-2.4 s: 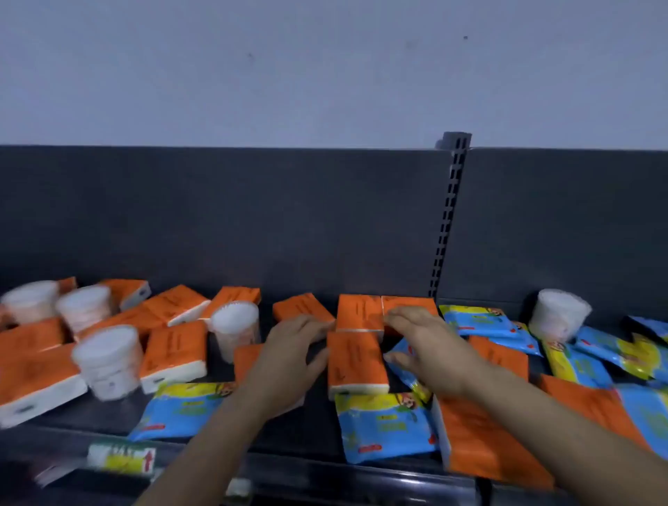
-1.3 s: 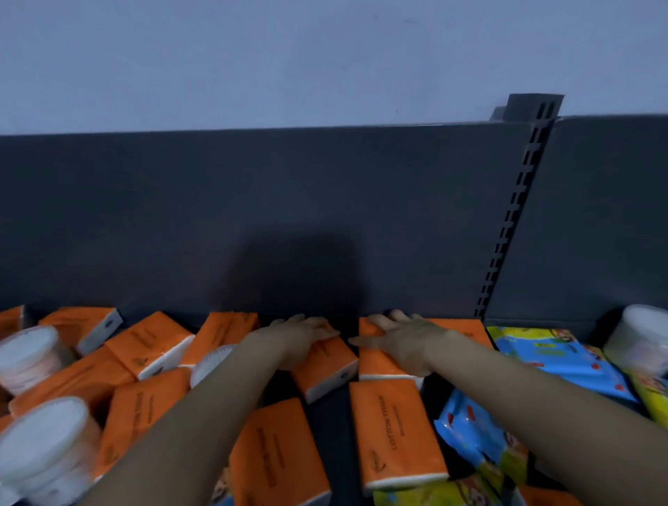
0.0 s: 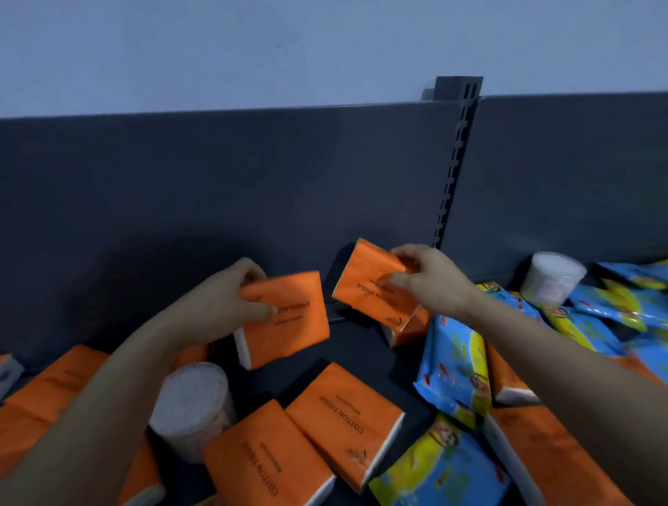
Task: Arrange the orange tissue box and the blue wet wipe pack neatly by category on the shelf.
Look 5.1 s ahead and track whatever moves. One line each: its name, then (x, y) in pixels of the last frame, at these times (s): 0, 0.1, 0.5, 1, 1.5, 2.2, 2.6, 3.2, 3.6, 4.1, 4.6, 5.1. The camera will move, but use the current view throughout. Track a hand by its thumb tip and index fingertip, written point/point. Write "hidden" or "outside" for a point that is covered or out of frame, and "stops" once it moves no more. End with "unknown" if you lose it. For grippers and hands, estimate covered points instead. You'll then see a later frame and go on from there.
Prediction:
orange tissue pack: (284, 318) (305, 298) (563, 302) outside outside outside outside outside outside outside outside outside
orange tissue pack: (378, 285) (403, 278) (632, 288) outside outside outside outside outside outside outside outside outside
left hand: (280, 310)/(271, 286) (297, 298)/(298, 265) (534, 301)/(537, 271) outside outside outside outside outside outside outside outside/(658, 223) outside
right hand: (379, 278)/(381, 259) (408, 272)/(410, 254) (644, 288)/(642, 263) outside outside outside outside outside outside outside outside outside

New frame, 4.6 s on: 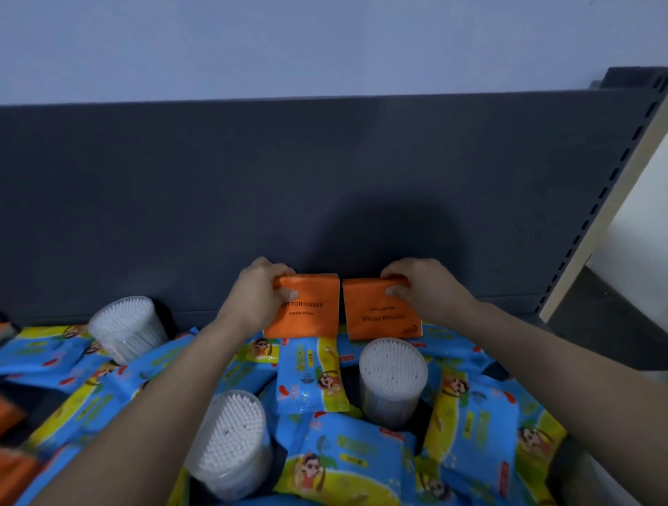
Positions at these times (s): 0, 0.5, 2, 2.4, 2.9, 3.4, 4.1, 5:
orange tissue pack: (305, 306) (283, 298) (283, 298) (283, 298) (283, 298) (283, 298) hidden hidden
blue wet wipe pack: (444, 344) (444, 344) (490, 226) (432, 208) (133, 317) outside outside outside
blue wet wipe pack: (525, 358) (525, 358) (518, 288) (466, 258) (287, 328) (20, 397) outside outside
left hand: (296, 289)/(298, 273) (344, 280)/(349, 261) (481, 233)/(473, 206) (394, 214)/(393, 218) (109, 329)/(80, 324) outside outside outside
right hand: (384, 285)/(377, 270) (427, 276)/(425, 257) (534, 253)/(539, 250) (494, 258)/(480, 226) (308, 314)/(321, 293) (50, 366)/(44, 355) outside outside

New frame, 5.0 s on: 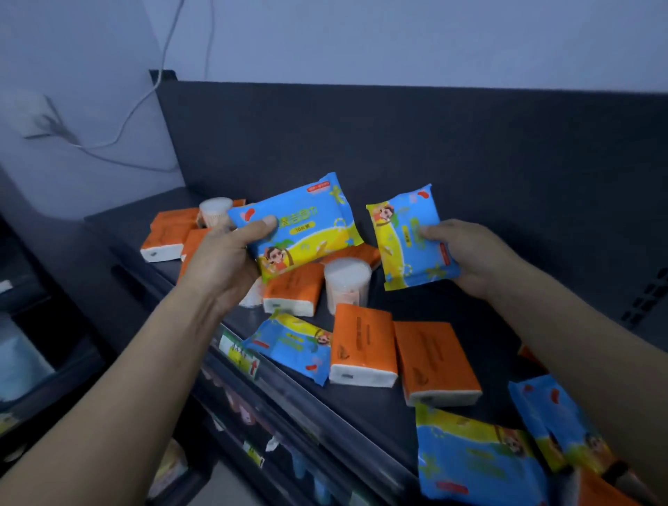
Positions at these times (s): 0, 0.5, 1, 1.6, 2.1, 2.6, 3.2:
blue wet wipe pack: (296, 225) (288, 188) (334, 211) (333, 209) (373, 244) (378, 250) (366, 246)
blue wet wipe pack: (411, 238) (384, 216) (416, 259) (391, 267) (442, 281) (438, 281) (431, 277)
left hand: (280, 225)/(287, 214) (281, 188)/(276, 175) (329, 215)/(327, 199) (326, 211)/(324, 198) (369, 242)/(371, 228) (375, 245)/(376, 233) (355, 242)/(359, 231)
right hand: (414, 231)/(419, 233) (378, 208)/(384, 208) (401, 244)/(409, 243) (382, 249)/(382, 243) (439, 261)/(435, 254) (441, 260)/(435, 254) (438, 254)/(428, 247)

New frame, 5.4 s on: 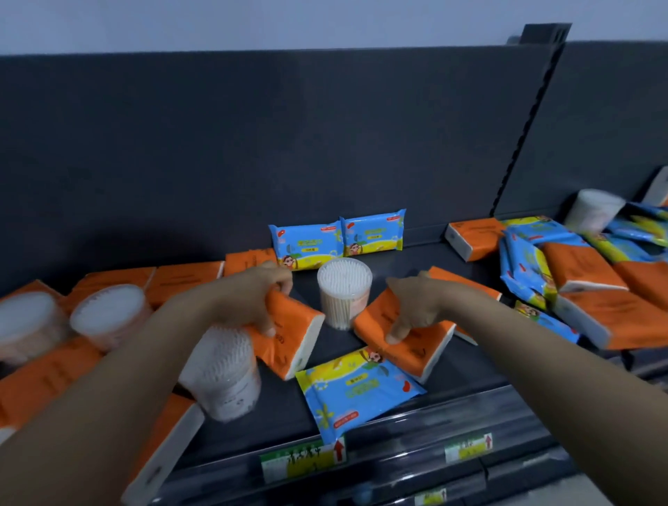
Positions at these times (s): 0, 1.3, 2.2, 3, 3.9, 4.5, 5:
orange tissue pack: (284, 332) outside outside outside outside stops
orange tissue pack: (404, 334) outside outside outside outside outside outside
left hand: (272, 331)/(285, 298) outside outside outside outside outside outside
right hand: (384, 338)/(389, 280) outside outside outside outside outside outside

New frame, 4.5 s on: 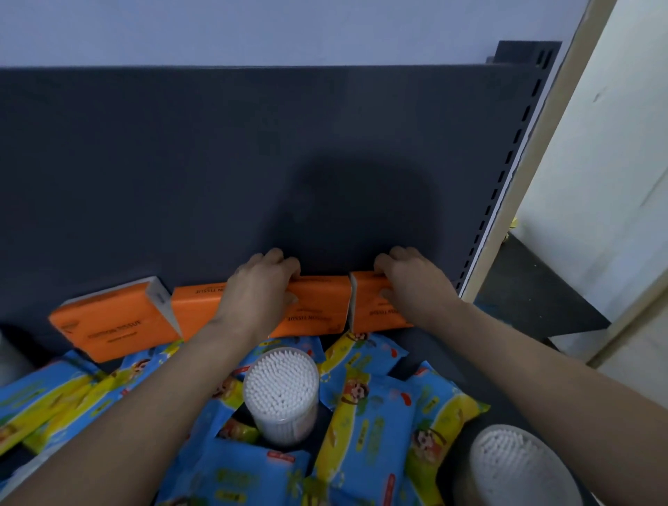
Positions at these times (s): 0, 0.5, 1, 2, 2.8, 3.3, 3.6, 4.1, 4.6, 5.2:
round cotton swab tub: (282, 394) (282, 394) (282, 394) (285, 399) (81, 395) (3, 450) outside stops
blue wet wipe pack: (365, 436) (365, 436) (365, 436) (366, 454) (312, 416) (260, 383) (265, 389) (347, 356) (348, 345) (316, 342)
blue wet wipe pack: (292, 347) (292, 347) (292, 347) (292, 347) (292, 347) (292, 347) (292, 347) (280, 357) (273, 347) (208, 371)
left hand: (298, 289)/(299, 267) (316, 321)/(314, 310) (272, 347)/(279, 337) (306, 426)/(325, 356) (73, 434)/(126, 347) (35, 470)/(84, 393) (154, 395)/(180, 357) (260, 377)/(271, 336) (249, 342)/(260, 333) (202, 333)/(227, 344)
right hand: (382, 284)/(375, 265) (361, 304)/(352, 302) (346, 371)/(328, 347) (356, 408)/(351, 373) (288, 368)/(278, 356) (249, 337)/(247, 327) (265, 370)/(249, 329) (349, 339)/(342, 320) (352, 326)/(355, 307) (316, 332)/(330, 315)

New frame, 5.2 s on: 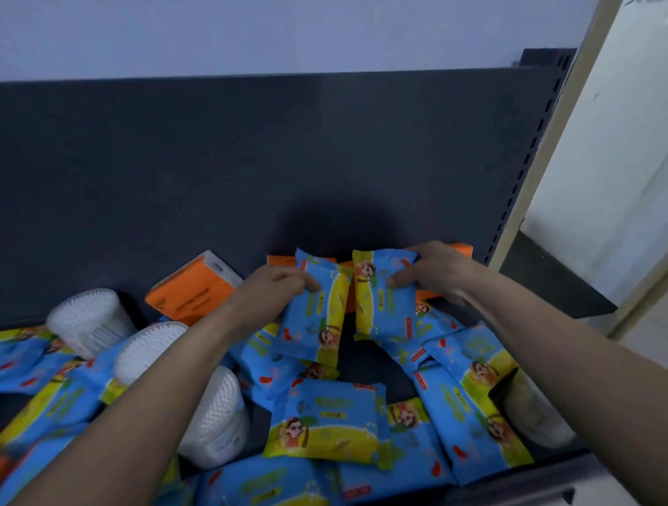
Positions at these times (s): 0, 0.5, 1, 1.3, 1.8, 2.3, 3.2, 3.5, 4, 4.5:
blue wet wipe pack: (385, 294) (333, 280) outside outside hidden outside outside outside outside outside
blue wet wipe pack: (315, 308) (246, 278) outside hidden hidden outside outside outside outside outside
left hand: (301, 284)/(324, 291) (232, 284)/(197, 232) outside unknown
right hand: (385, 286)/(391, 275) (328, 256)/(325, 253) outside outside unknown

